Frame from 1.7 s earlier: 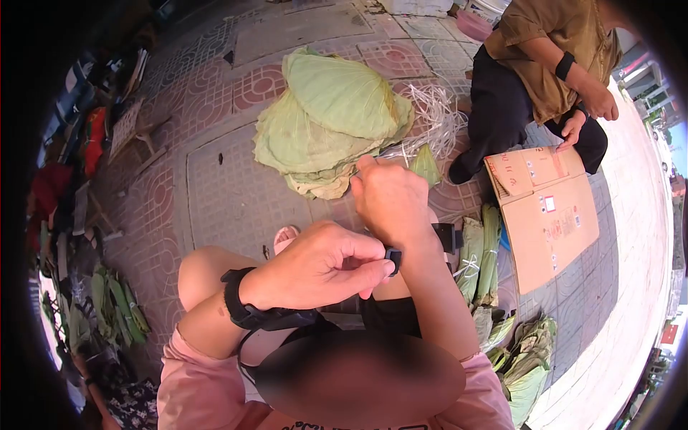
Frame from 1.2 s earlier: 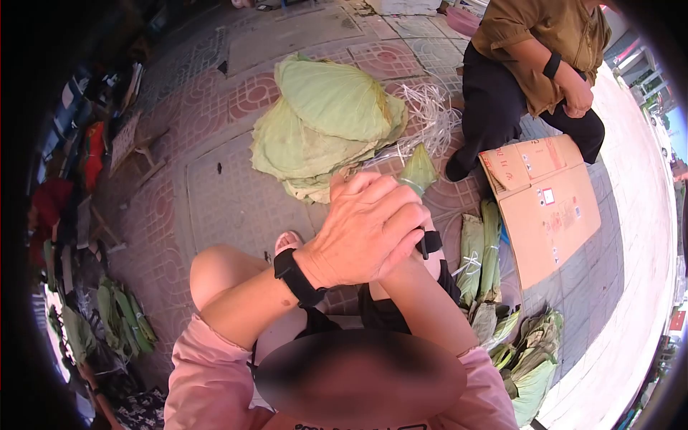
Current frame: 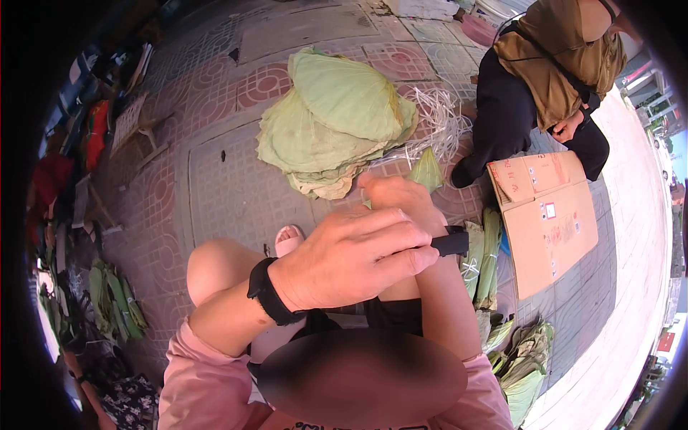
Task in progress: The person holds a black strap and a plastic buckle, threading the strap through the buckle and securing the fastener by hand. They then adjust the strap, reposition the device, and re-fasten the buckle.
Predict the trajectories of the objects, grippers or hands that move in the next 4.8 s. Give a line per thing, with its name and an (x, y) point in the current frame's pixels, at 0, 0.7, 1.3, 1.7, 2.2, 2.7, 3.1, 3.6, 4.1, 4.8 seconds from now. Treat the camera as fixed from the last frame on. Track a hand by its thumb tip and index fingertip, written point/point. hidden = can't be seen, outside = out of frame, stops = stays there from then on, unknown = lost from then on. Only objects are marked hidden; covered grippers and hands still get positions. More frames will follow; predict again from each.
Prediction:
black strap with buckle and wired device: (449, 243) (447, 248) (476, 201) (425, 241) (432, 242) (440, 243) (430, 241) stops
left hand: (403, 260)/(429, 249) (403, 260)/(413, 256) (476, 215)/(475, 186) (420, 204)/(415, 186) (419, 255)/(423, 226) (422, 253)/(427, 234) (417, 239)/(416, 234) (421, 247)/(428, 240) (417, 234)/(416, 230) (414, 236)/(420, 231)
right hand: (360, 212)/(369, 185) (366, 211)/(370, 187) (360, 208)/(363, 195) (396, 158)/(391, 146) (498, 216)/(510, 189) (461, 262)/(466, 238) (452, 251)/(454, 236) (457, 259)/(459, 242) (450, 242)/(454, 236) (447, 240)/(453, 234)

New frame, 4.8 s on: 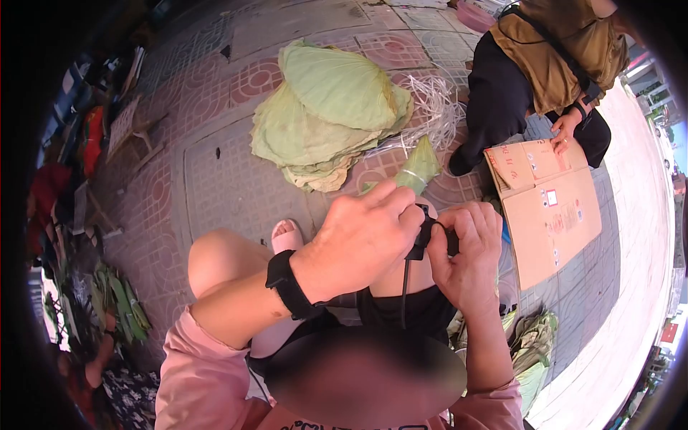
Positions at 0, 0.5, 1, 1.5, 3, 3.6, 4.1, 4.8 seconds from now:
black strap with buckle and wired device: (424, 232) (421, 230) (420, 239) (415, 231) hidden (445, 257) (420, 233) (415, 228)
left hand: (403, 228)/(408, 222) (412, 215)/(413, 220) (410, 234)/(415, 226) (394, 225)/(401, 218) (426, 246)/(419, 232) (427, 238)/(420, 224) (422, 223)/(415, 219) (408, 216)/(400, 216)
right hand: (438, 231)/(445, 225) (445, 231)/(450, 222) (441, 238)/(447, 230) (431, 232)/(434, 227) (433, 253)/(438, 251) (435, 251)/(443, 246) (440, 232)/(446, 232) (432, 223)/(438, 221)

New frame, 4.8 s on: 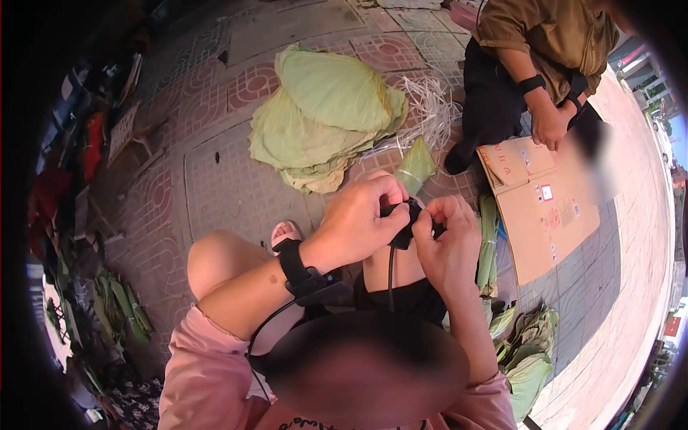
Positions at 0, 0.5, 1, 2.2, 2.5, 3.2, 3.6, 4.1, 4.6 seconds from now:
black strap with buckle and wired device: (406, 223) (403, 235) (401, 231) (399, 235) (397, 237) (398, 239) (405, 241) (407, 242) (425, 254)
left hand: (399, 211)/(392, 211) (394, 241)/(405, 223) (381, 237)/(391, 228) (383, 236)/(386, 230) (383, 238)/(383, 232) (378, 255)/(386, 248) (376, 251)/(385, 248) (390, 250)/(404, 219) (412, 256)/(436, 240)
right hand: (423, 218)/(429, 215) (425, 237)/(430, 233) (411, 241)/(413, 237) (408, 243)/(412, 233) (407, 248)/(407, 238) (418, 266)/(413, 258) (424, 269)/(419, 256) (423, 273)/(444, 243) (458, 261)/(476, 235)

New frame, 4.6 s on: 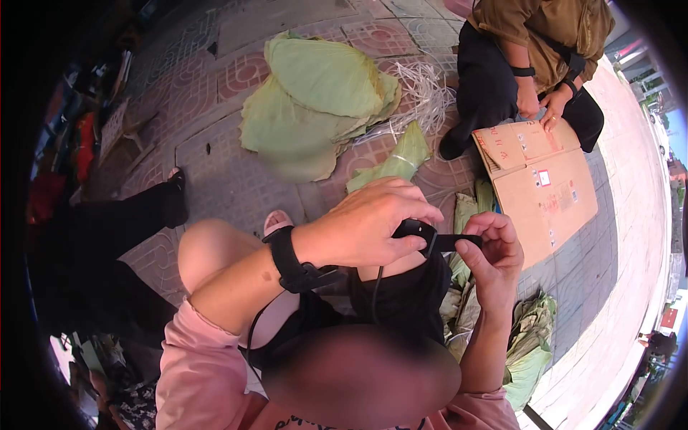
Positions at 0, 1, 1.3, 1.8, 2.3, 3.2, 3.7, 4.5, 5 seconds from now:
black strap with buckle and wired device: (421, 236) (410, 215) (407, 195) (452, 158) (454, 175) (490, 188) (504, 188) stops
left hand: (408, 239)/(432, 222) (460, 171)/(457, 181) (453, 138)/(468, 171) (445, 160)/(461, 158) (427, 178)/(448, 168) (444, 194)/(488, 172) (475, 179)/(498, 163) (478, 148)/(490, 125) (435, 177)/(420, 186)
right hand: (456, 244)/(474, 217) (336, 97)/(311, 90) (354, 130)/(331, 148) (332, 183)/(335, 201) (367, 109)/(373, 131) (417, 118)/(416, 127) (409, 124)/(409, 133) (417, 127)/(418, 137) (446, 103)/(445, 113)

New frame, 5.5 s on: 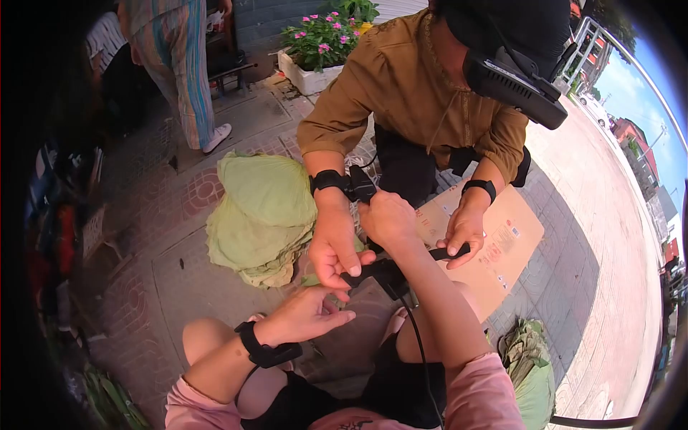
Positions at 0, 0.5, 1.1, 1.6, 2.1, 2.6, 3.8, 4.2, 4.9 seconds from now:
black strap with buckle and wired device: (387, 275) (387, 275) (387, 275) (387, 275) (387, 275) (387, 275) (397, 211) (399, 211) (394, 217)
left hand: (355, 319)/(347, 298) (387, 288)/(376, 278) (395, 296)/(390, 287) (400, 291)/(403, 284) (386, 273)/(391, 272) (401, 273)/(404, 267) (385, 236)/(375, 230) (383, 244)/(372, 233) (381, 253)/(373, 237)
right hand: (362, 203)/(372, 207) (371, 221)/(378, 225) (427, 195)/(418, 203) (388, 228)/(394, 227) (410, 204)/(413, 213) (414, 200)/(416, 204) (400, 243)/(397, 238) (396, 235)/(392, 227) (388, 243)/(384, 238)

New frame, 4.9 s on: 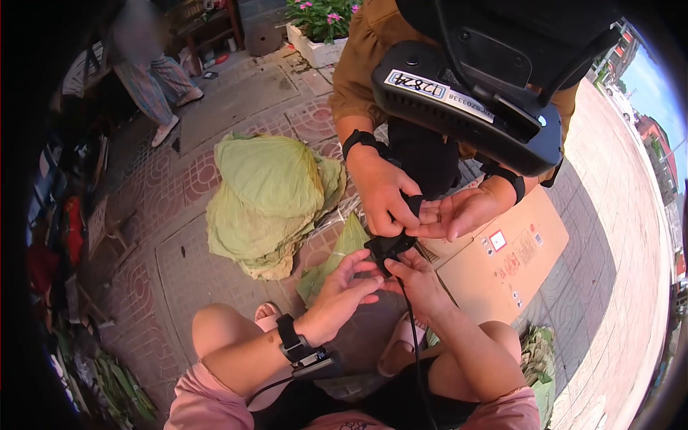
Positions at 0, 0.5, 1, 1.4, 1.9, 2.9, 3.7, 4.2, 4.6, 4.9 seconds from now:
black strap with buckle and wired device: (389, 245) (385, 242) (397, 233) (394, 235) (395, 237) (390, 241) (401, 238) (398, 243) (394, 248) (387, 252)
left hand: (376, 278)/(369, 251) (373, 278)/(365, 254) (376, 278)/(366, 252) (376, 277)/(368, 249) (372, 273)/(362, 240) (384, 224)/(391, 232) (402, 217)/(401, 229) (396, 226)/(397, 235) (389, 240)/(398, 238) (383, 234)/(388, 241)
right hand: (387, 260)/(385, 251) (383, 258)/(380, 245) (396, 247)/(393, 247) (399, 246)/(394, 250) (400, 247)/(395, 247) (392, 260)/(402, 272) (397, 251)/(393, 252) (398, 254)/(395, 250) (405, 251)/(400, 244) (402, 248)/(401, 242)

